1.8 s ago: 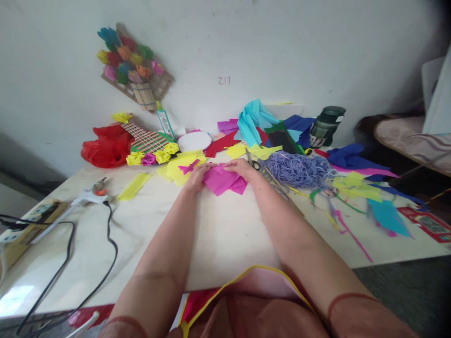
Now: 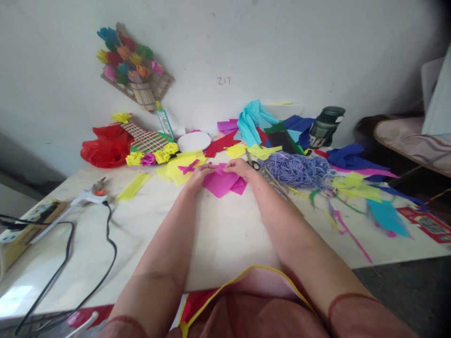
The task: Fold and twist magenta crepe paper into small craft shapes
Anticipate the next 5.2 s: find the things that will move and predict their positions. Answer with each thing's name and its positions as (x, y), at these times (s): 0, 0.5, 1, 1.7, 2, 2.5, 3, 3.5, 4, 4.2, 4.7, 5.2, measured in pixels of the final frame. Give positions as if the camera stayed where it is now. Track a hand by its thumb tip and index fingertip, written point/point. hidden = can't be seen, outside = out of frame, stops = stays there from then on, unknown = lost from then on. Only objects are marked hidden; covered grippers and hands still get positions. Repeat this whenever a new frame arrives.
right hand: (222, 171)/(226, 170) (222, 172)/(226, 170) (221, 174)/(220, 167) (222, 177)/(218, 175) (219, 168)/(221, 170) (219, 170)/(226, 173) (222, 164)/(229, 170) (223, 166)/(226, 169) (220, 169)/(223, 172) (220, 165)/(224, 170) stops

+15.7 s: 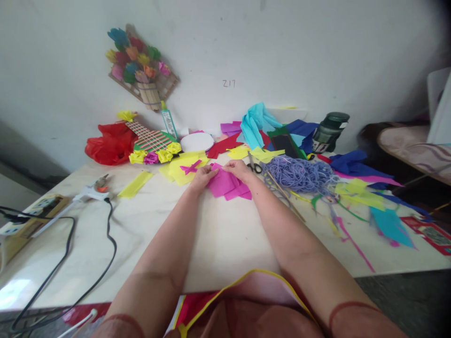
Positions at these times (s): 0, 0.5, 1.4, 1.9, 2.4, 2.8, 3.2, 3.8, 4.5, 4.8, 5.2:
magenta crepe paper square: (221, 181) (223, 179) (222, 171) (225, 177) (224, 172) (222, 174) (222, 174) (221, 175) (219, 178) stops
left hand: (221, 171)/(216, 174) (221, 171)/(221, 173) (216, 168)/(215, 169) (220, 174)/(213, 176) (218, 166)/(215, 173) (217, 165)/(211, 172) (216, 166)/(211, 173) (213, 166)/(210, 172) (212, 165)/(209, 171) (212, 165)/(208, 172) (216, 168)/(212, 173)

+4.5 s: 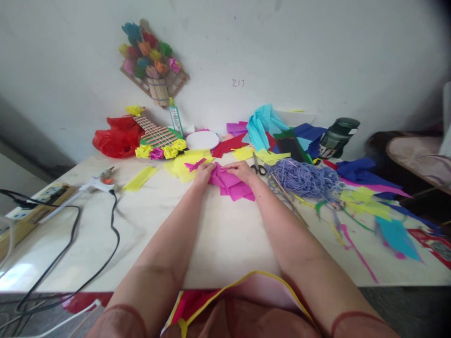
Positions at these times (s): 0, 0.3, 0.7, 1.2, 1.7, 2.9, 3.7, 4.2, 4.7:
right hand: (227, 171)/(221, 170) (227, 172)/(221, 171) (228, 172)/(221, 172) (225, 166)/(226, 171) (225, 165)/(233, 172) stops

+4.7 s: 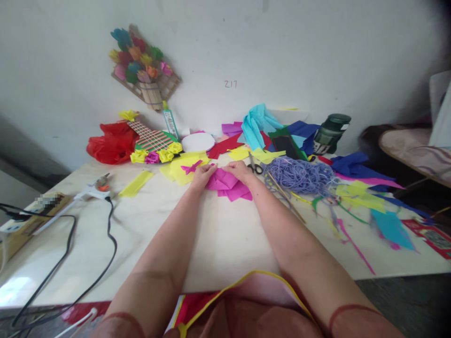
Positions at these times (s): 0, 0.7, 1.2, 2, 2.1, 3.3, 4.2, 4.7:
magenta crepe paper square: (221, 180) (219, 169) (220, 175) stops
right hand: (222, 168)/(227, 173) (219, 166)/(224, 168) (222, 172)/(226, 171) (222, 169)/(225, 170) (222, 169)/(225, 170) (227, 169)/(223, 167) (232, 167)/(225, 166) (228, 169)/(224, 166)

